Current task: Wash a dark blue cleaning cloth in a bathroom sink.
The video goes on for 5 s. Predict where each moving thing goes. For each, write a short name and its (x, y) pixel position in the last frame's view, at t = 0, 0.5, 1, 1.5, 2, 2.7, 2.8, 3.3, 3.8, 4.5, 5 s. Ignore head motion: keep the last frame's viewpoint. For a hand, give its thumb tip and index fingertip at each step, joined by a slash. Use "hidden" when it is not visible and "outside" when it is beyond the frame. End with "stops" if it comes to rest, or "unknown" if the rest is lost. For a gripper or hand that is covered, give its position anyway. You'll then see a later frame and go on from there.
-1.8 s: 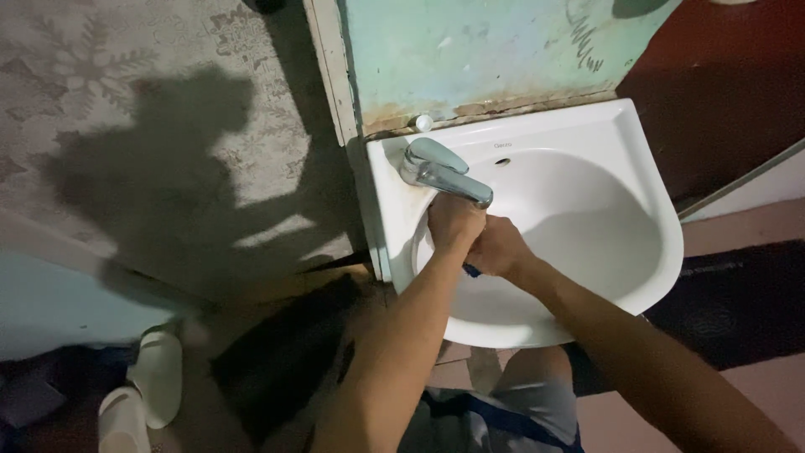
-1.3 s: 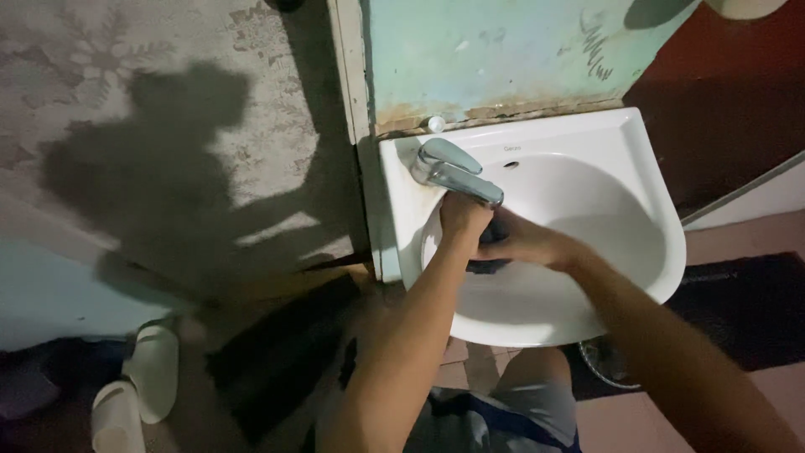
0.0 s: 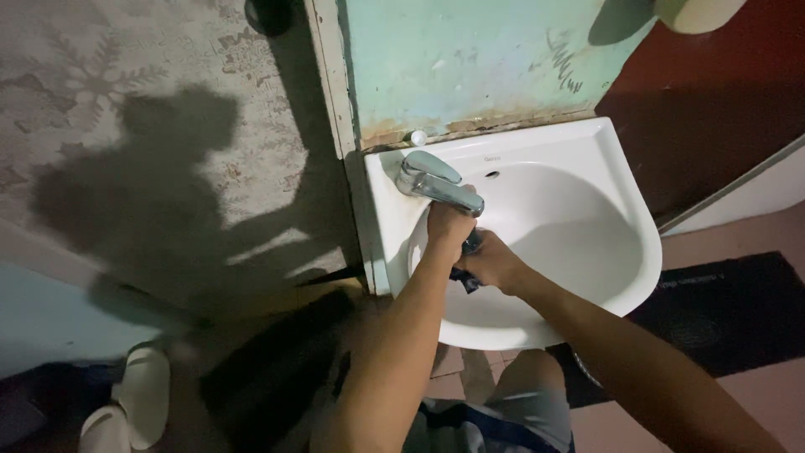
dark blue cleaning cloth: (468, 264) (472, 262) (475, 260) (467, 257) (472, 254) (472, 252) (472, 252) (472, 251) (473, 259) (473, 251) (473, 245)
left hand: (474, 198)/(472, 201) (467, 204)/(457, 205) (477, 193)/(469, 193) (490, 186)/(486, 206) (492, 190)/(482, 220) (473, 205)/(458, 207) (474, 207)/(460, 209) (480, 190)/(477, 200) (483, 200)/(478, 219) (476, 211)/(460, 206) (474, 210)/(471, 207)
right hand: (448, 263)/(450, 254) (450, 262)/(472, 262) (481, 245)/(469, 233) (460, 262)/(449, 260) (454, 256)/(447, 250) (446, 255)/(468, 249) (449, 256)/(469, 249) (487, 237)/(465, 247) (446, 267)/(446, 257) (451, 258)/(471, 257) (456, 264)/(472, 227)

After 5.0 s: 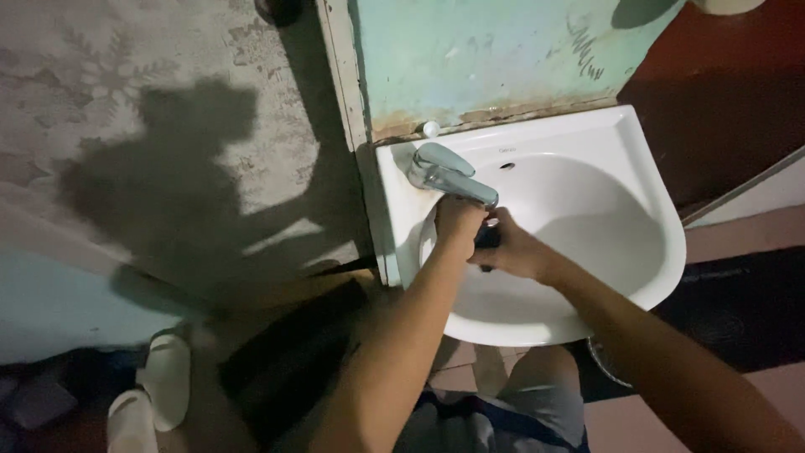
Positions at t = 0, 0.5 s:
left hand: (487, 203)/(484, 201) (486, 206)/(466, 197)
right hand: (467, 258)/(485, 221) (538, 197)/(541, 184)

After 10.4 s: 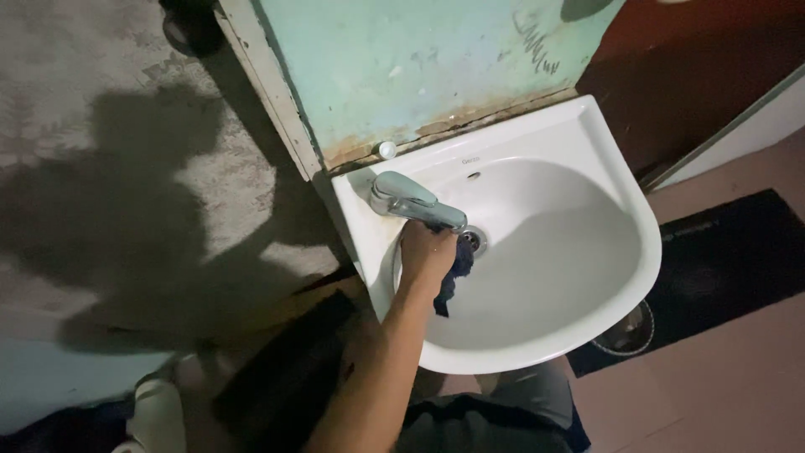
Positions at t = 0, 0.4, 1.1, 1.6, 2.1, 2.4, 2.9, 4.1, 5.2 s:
dark blue cleaning cloth: (455, 268) (460, 276) (459, 277) (451, 289) (467, 263) stops
left hand: (457, 220)/(440, 217) (475, 212)/(457, 221) (455, 205)/(444, 206) (452, 224)/(451, 223) (455, 216)/(450, 212) (462, 213)/(464, 209) (459, 218)/(449, 210) (467, 205)/(464, 214) (452, 217)/(449, 226)

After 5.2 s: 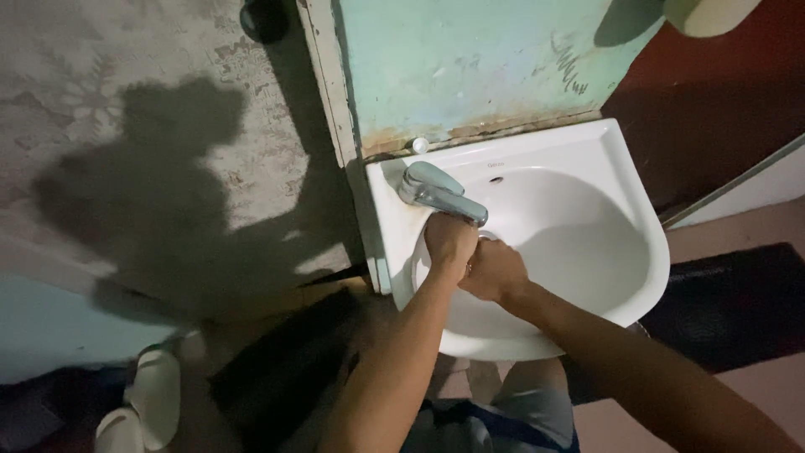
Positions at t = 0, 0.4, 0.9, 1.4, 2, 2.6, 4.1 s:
dark blue cleaning cloth: (483, 267) (484, 269) (484, 249) (466, 241) (462, 249) (489, 250) (489, 251)
left hand: (471, 219)/(467, 228) (477, 200)/(467, 208) (468, 217)/(463, 213) (456, 222)/(459, 221) (451, 213)/(463, 212) (476, 207)/(474, 206) (482, 202)/(468, 201)
right hand: (453, 275)/(470, 267) (475, 266)/(475, 231) (493, 214)/(478, 227) (472, 222)/(457, 233) (464, 214)/(466, 217) (486, 231)/(472, 237) (490, 236)/(479, 235)

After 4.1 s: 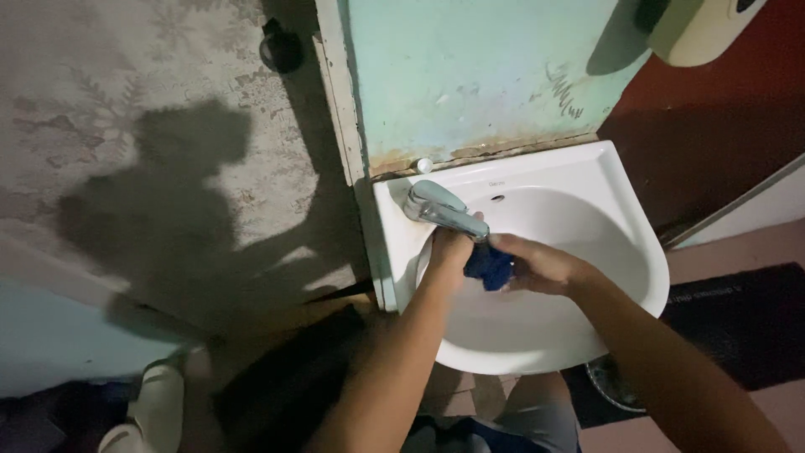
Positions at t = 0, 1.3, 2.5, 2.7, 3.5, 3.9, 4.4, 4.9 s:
dark blue cleaning cloth: (488, 263) (493, 257) (478, 262) (473, 259) (485, 244) (484, 249) (484, 244) (469, 264)
left hand: (481, 217)/(468, 215) (484, 222)/(465, 227) (457, 229)/(461, 240) (452, 236)/(458, 243) (458, 225)/(461, 242) (473, 221)/(475, 225) (460, 222)/(451, 243) (453, 226)/(460, 239)
right hand: (488, 248)/(478, 247) (497, 248)/(479, 257) (484, 217)/(486, 208) (485, 208)/(476, 215) (500, 209)/(489, 219) (502, 211)/(498, 224) (511, 207)/(496, 216) (469, 227)/(468, 224)

